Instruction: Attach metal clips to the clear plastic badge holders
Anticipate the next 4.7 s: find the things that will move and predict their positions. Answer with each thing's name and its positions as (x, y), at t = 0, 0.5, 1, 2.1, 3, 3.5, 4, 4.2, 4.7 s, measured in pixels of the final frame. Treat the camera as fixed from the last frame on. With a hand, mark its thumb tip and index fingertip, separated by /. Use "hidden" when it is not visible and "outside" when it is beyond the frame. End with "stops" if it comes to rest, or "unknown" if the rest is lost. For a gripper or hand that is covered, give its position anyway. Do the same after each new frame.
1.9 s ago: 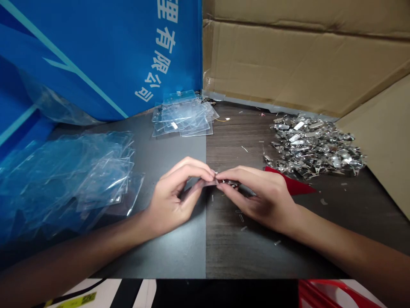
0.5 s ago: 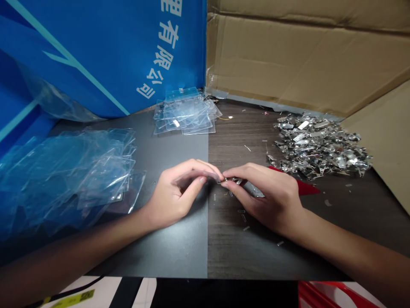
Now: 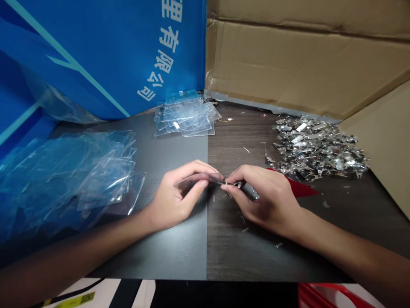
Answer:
clear plastic badge holder: (202, 178) (199, 173) (185, 69) hidden hidden hidden hidden hidden hidden
metal badge clip: (231, 183) (227, 172) (203, 90) hidden hidden hidden hidden hidden hidden
clear plastic badge holder: hidden hidden hidden hidden hidden hidden hidden (105, 156) (207, 171)
metal badge clip: hidden hidden hidden hidden (299, 125) (312, 116) (309, 120) (309, 120) (262, 139)
left hand: (209, 180)/(219, 182) (211, 174)/(218, 179) (188, 80)/(192, 82) (131, 149)/(128, 138) (117, 142)/(118, 136) (114, 145)/(105, 135) (123, 144)/(109, 137) (106, 139)/(101, 123) (209, 155)/(205, 158)
right hand: (226, 185)/(229, 190) (229, 175)/(231, 179) (247, 150)/(245, 150) (286, 139)/(286, 136) (292, 124)/(289, 126) (307, 116)/(304, 116) (303, 119)/(300, 119) (302, 118)/(298, 120) (259, 139)/(252, 147)

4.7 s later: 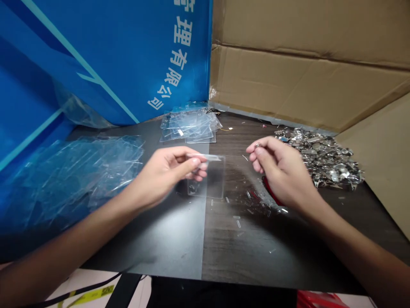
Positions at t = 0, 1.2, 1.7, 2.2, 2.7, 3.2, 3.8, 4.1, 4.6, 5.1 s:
clear plastic badge holder: (206, 176) (212, 179) (214, 191) (203, 183) (204, 187) stops
metal badge clip: (258, 149) (238, 184) (232, 195) (222, 184) (214, 199) (216, 200) (221, 199) stops
left hand: (208, 162)/(206, 164) (217, 183)/(215, 178) (222, 195)/(216, 173) (206, 175)/(215, 164) (209, 183)/(213, 161) (213, 186)/(210, 164) (214, 193)/(211, 159) (219, 200)/(209, 161) (219, 199)/(207, 163) (216, 196)/(209, 162)
right hand: (255, 149)/(249, 156) (220, 186)/(225, 189) (215, 198)/(219, 211) (224, 186)/(222, 199) (216, 202)/(218, 212) (210, 201)/(218, 207) (220, 200)/(215, 213) (224, 202)/(220, 215) (219, 204)/(219, 215) (221, 199)/(223, 213)

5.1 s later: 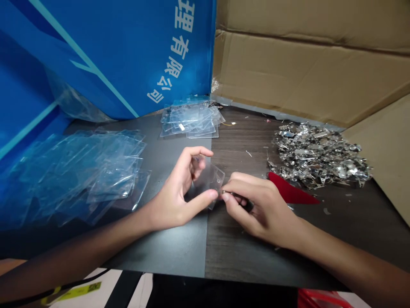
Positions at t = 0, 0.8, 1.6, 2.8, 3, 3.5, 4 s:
clear plastic badge holder: (208, 184) (196, 67) hidden hidden hidden hidden hidden
metal badge clip: (227, 195) (203, 74) hidden hidden hidden hidden hidden
clear plastic badge holder: hidden hidden (127, 144) (177, 176) (180, 186) (208, 189) (205, 189)
metal badge clip: hidden hidden hidden hidden hidden (294, 128) (233, 163)
left hand: (220, 193)/(212, 157) (193, 70)/(200, 70) (131, 150)/(128, 136) (197, 146)/(195, 152) (196, 168)/(213, 155) (215, 184)/(222, 170) (215, 192)/(208, 155)
right hand: (225, 196)/(228, 211) (235, 168)/(229, 161) (296, 140)/(284, 138) (288, 142)/(281, 142) (287, 142)/(282, 142) (287, 128)/(287, 125) (230, 171)/(227, 165)

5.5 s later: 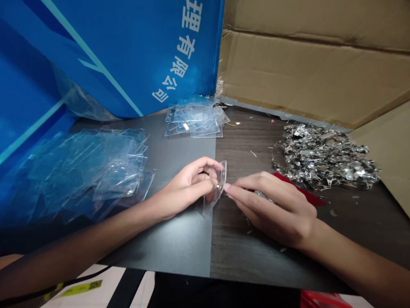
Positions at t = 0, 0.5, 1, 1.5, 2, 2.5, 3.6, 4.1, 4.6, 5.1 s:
clear plastic badge holder: (215, 187) (214, 194) (214, 199) (211, 204) (211, 204) (209, 202) hidden hidden hidden hidden
metal badge clip: (223, 187) (241, 203) (240, 211) (239, 213) (239, 215) (242, 206) hidden hidden hidden hidden
left hand: (222, 184)/(222, 172) (225, 187)/(227, 173) (231, 198)/(229, 181) (229, 205)/(229, 186) (232, 200)/(229, 187) (225, 189)/(225, 180) unknown
right hand: (239, 197)/(225, 192) (243, 200)/(230, 202) (246, 198)/(229, 211) (236, 204)/(222, 207) (237, 207)/(231, 214) (240, 202)/(230, 204) (249, 163)/(242, 160) (288, 140)/(291, 137) (285, 141)/(288, 139) (293, 140)/(290, 142)

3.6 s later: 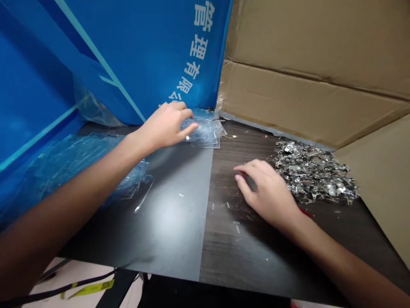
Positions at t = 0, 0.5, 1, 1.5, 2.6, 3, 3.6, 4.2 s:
clear plastic badge holder: hidden hidden (143, 149) (145, 149) (144, 147) (149, 141) (148, 108) (212, 202)
metal badge clip: hidden hidden hidden hidden (299, 139) (304, 136) (306, 132) (261, 154)
right hand: (242, 174)/(236, 171) (279, 155)/(282, 152) (276, 155)/(280, 154) (283, 155)/(281, 157) (297, 143)/(294, 144) (303, 143)/(296, 139) (297, 141)/(296, 136) (263, 157)/(259, 158)

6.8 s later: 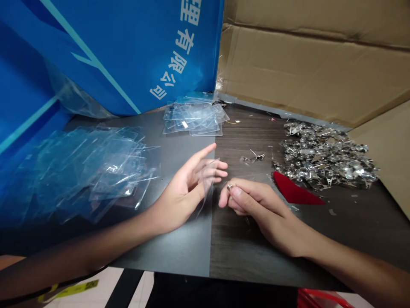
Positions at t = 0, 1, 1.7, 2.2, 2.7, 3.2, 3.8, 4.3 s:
clear plastic badge holder: (208, 182) (212, 189) (213, 186) (213, 184) (190, 132) (208, 110) hidden hidden
metal badge clip: (231, 188) (231, 207) (232, 204) (226, 197) (212, 137) hidden hidden hidden
clear plastic badge holder: hidden hidden hidden hidden hidden hidden (143, 156) (150, 164)
left hand: (216, 179)/(218, 147) (222, 196)/(228, 163) unknown
right hand: (228, 190)/(225, 213) (220, 213)/(230, 229) (219, 214)/(237, 227) (219, 198)/(225, 217) (230, 177)/(226, 163) (258, 150)/(253, 148) (293, 136)/(290, 134) (305, 126)/(304, 124)

